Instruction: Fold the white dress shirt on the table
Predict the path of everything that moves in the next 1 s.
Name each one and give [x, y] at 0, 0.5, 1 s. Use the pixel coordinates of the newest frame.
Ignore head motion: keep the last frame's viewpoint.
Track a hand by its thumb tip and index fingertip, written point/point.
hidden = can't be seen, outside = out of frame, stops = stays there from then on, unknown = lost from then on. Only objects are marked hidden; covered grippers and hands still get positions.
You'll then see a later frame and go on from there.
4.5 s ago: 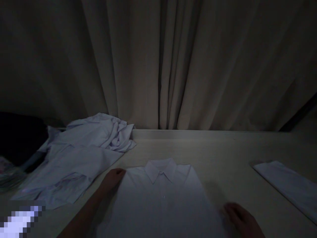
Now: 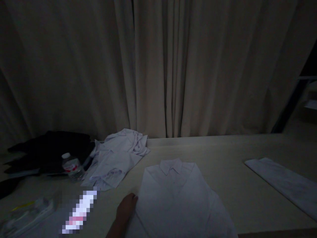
white dress shirt: [175, 208] [176, 208] [170, 213]
left hand: [137, 196]/[137, 199] [133, 196]/[134, 196] [135, 223]/[133, 211]

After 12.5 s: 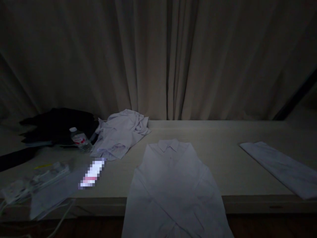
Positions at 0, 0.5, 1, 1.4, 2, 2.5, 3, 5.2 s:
white dress shirt: [173, 190] [172, 181] [170, 170] [170, 163] [169, 163] [170, 163] [170, 162] [173, 183]

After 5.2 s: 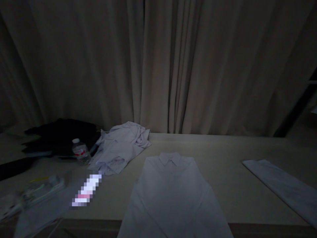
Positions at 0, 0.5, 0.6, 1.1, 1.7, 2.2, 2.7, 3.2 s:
white dress shirt: [173, 203] [173, 203] [173, 204] [171, 197] [169, 192] [167, 188] [168, 190] [169, 193]

